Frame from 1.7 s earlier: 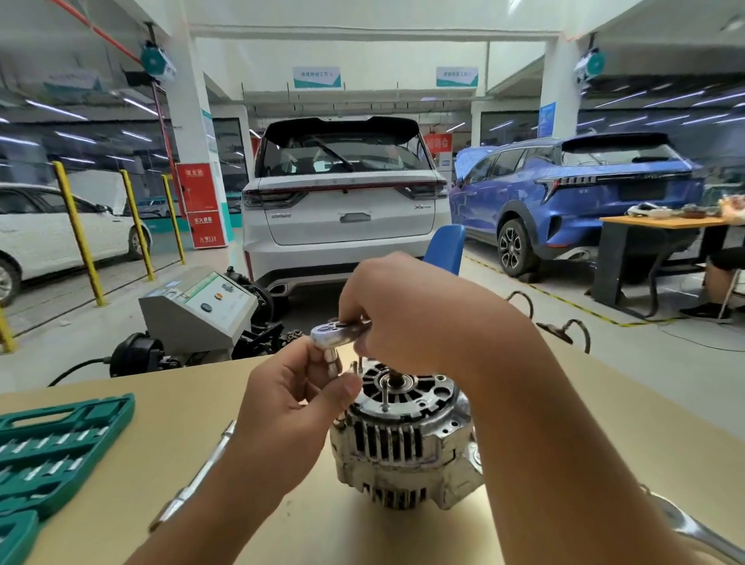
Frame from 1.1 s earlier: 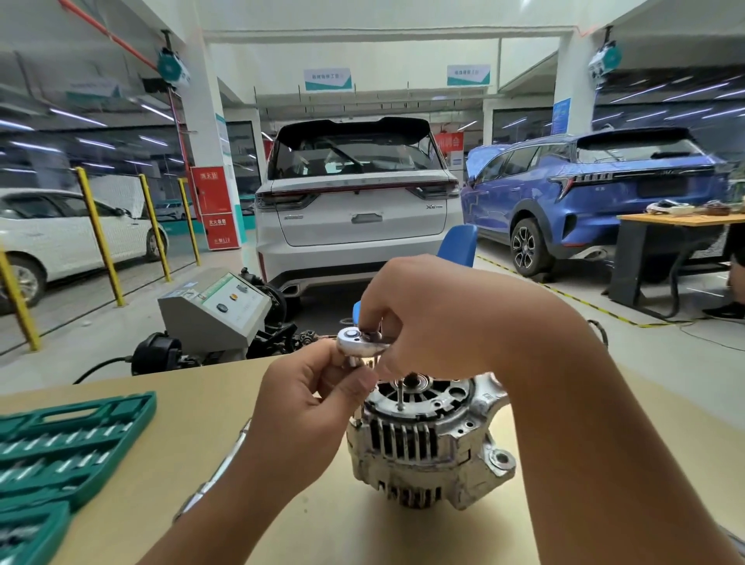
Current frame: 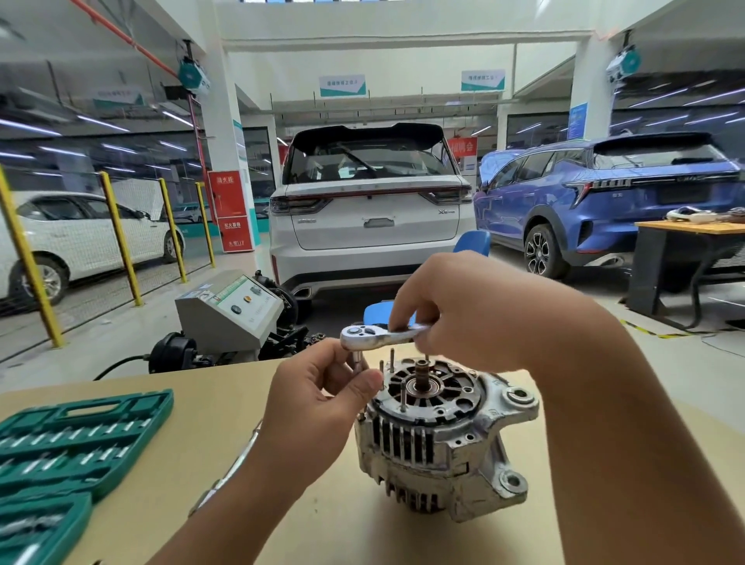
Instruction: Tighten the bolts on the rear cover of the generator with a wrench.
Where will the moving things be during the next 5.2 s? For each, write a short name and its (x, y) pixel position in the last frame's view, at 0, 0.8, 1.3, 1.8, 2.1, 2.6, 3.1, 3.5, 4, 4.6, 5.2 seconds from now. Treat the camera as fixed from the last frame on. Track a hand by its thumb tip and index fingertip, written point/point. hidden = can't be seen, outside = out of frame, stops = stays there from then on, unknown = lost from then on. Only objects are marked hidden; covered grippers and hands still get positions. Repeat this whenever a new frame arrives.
chrome ratchet wrench with socket extension: (378, 337) (375, 338) (365, 341) (365, 340) (364, 339) (370, 339) (366, 339) (371, 344) (371, 344) (367, 349) (378, 343)
left hand: (380, 373)/(370, 373) (379, 373)/(369, 372) (372, 369)/(374, 365) (366, 368)/(366, 363) (365, 368)/(363, 365) (368, 366)/(376, 362) (377, 361)/(379, 367) (382, 378)/(381, 368) (385, 379)/(380, 376) (385, 384)/(386, 374) (387, 384)/(385, 372)
right hand: (425, 326)/(380, 326) (407, 331)/(383, 323) (384, 340)/(383, 342) (405, 338)/(376, 341) (393, 338)/(368, 341) (400, 335)/(374, 339) (384, 337)/(374, 327) (391, 345)/(388, 342) (395, 341)/(373, 344) (384, 354)/(372, 343) (388, 358)/(385, 341)

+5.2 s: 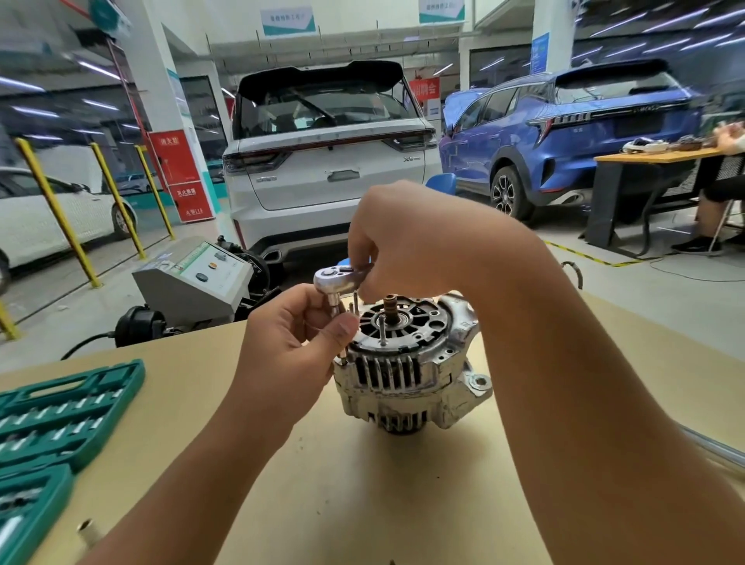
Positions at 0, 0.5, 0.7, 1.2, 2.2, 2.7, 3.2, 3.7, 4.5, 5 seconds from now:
chrome ratchet wrench with socket extension: (342, 280) (336, 281) (327, 279) (322, 284) (347, 281) (350, 293) (319, 289) (324, 266) (347, 259) (344, 266)
left hand: (355, 319)/(352, 308) (349, 317)/(346, 308) (346, 317)/(346, 305) (350, 308)/(337, 307) (363, 326)/(368, 320) (369, 359)/(371, 342) (338, 322)/(340, 334) (335, 330)/(337, 327) (342, 347)/(341, 347) (356, 352)/(344, 349)
right hand: (353, 293)/(349, 278) (359, 287)/(338, 280) (361, 266)/(334, 287) (342, 270)/(312, 258) (327, 300)/(322, 278) (325, 313)/(296, 282) (293, 319)/(304, 294) (324, 263)/(295, 238) (355, 273)/(313, 235) (348, 279)/(312, 242)

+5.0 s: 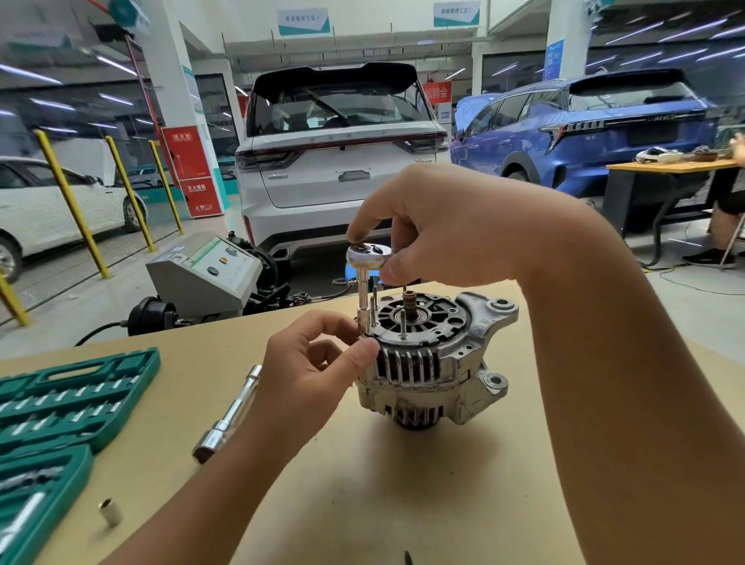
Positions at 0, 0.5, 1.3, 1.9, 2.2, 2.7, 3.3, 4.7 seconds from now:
chrome ratchet wrench with socket extension: (370, 259) (372, 266) (364, 263) (371, 264) (370, 267) (363, 269) (367, 274) (355, 273)
left hand: (377, 345)/(364, 342) (377, 344)/(363, 345) (366, 346)/(364, 344) (377, 348)/(371, 343) (375, 344)/(371, 345) (373, 341)/(363, 344) (383, 349)/(363, 353) (360, 304)/(363, 310)
right hand: (374, 271)/(339, 235) (376, 278)/(342, 241) (369, 272)/(337, 243) (371, 273)/(343, 247) (371, 274)/(344, 250) (369, 275)/(338, 252) (379, 280)/(373, 273) (377, 271)/(325, 262)

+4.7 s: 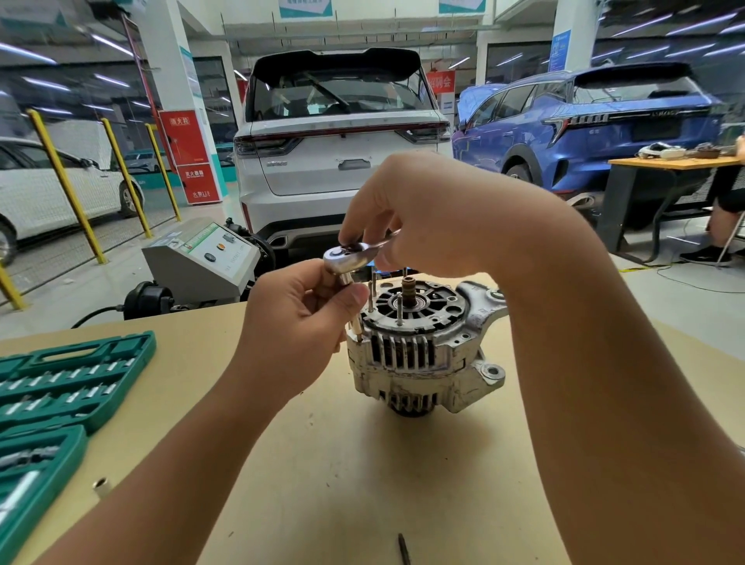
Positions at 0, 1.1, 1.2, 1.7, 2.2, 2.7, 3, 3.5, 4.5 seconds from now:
chrome ratchet wrench with socket extension: (354, 256) (370, 255) (373, 261) (372, 254) (362, 255) (368, 253) (371, 257) (360, 258) (360, 255)
left hand: (359, 289)/(362, 295) (387, 296)/(378, 307) (386, 293)/(379, 308) (382, 293)/(370, 303) (367, 301)/(368, 300) (366, 294)/(367, 296) (376, 295)/(373, 300) (372, 293)/(370, 295) (370, 288)/(372, 291)
right hand: (376, 254)/(324, 245) (394, 255)/(366, 255) (388, 288)/(385, 271) (401, 258)/(377, 252) (387, 258)/(373, 257) (393, 242)/(366, 243) (390, 263)/(373, 251) (377, 276)/(376, 262) (369, 247)/(389, 269)

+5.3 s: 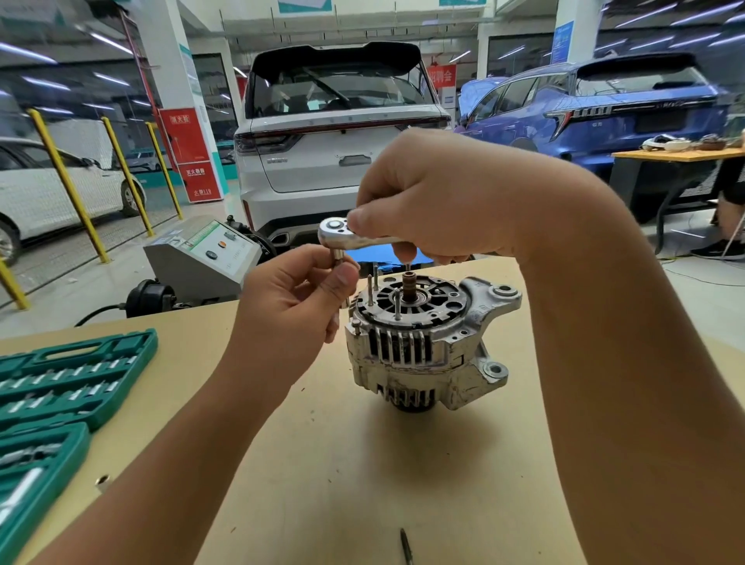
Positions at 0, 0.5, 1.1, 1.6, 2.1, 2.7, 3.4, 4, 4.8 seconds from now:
chrome ratchet wrench with socket extension: (359, 237) (372, 246) (362, 250) (373, 248) (373, 249) (368, 248) (364, 248) (372, 245) (391, 259)
left hand: (350, 266)/(359, 268) (362, 280)/(374, 281) (367, 290)/(372, 291) (371, 297)/(379, 288) (375, 295)/(374, 276) (375, 292)/(378, 290) (365, 286)/(368, 281) (363, 284)/(374, 283) (373, 287)/(378, 281)
right hand: (348, 208)/(376, 240) (363, 214)/(383, 243) (385, 257)/(343, 243) (397, 249)/(371, 241) (394, 267)/(383, 254) (387, 250)/(365, 248) (397, 256)/(383, 244) (407, 230)/(392, 225) (388, 293)/(364, 253)

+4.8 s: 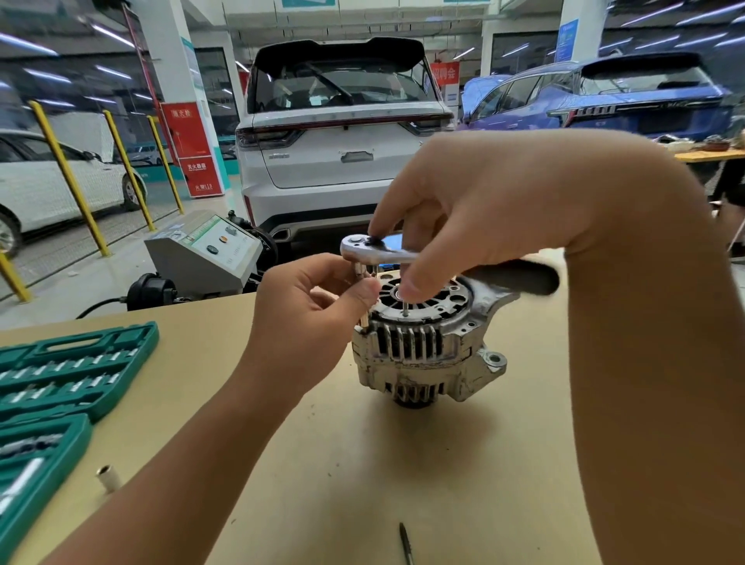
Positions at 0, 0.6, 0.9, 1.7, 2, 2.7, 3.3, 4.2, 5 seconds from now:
chrome ratchet wrench with socket extension: (393, 254) (381, 244) (382, 242) (395, 256) (380, 248) (373, 250) (381, 243) (376, 246) (371, 240)
right hand: (391, 287)/(367, 248) (408, 263)/(381, 225) (414, 249)/(399, 226) (393, 290)/(406, 271) (389, 274)/(405, 256) (395, 265)/(389, 248) (415, 241)/(399, 236) (413, 249)/(391, 241) (411, 229)/(392, 224)

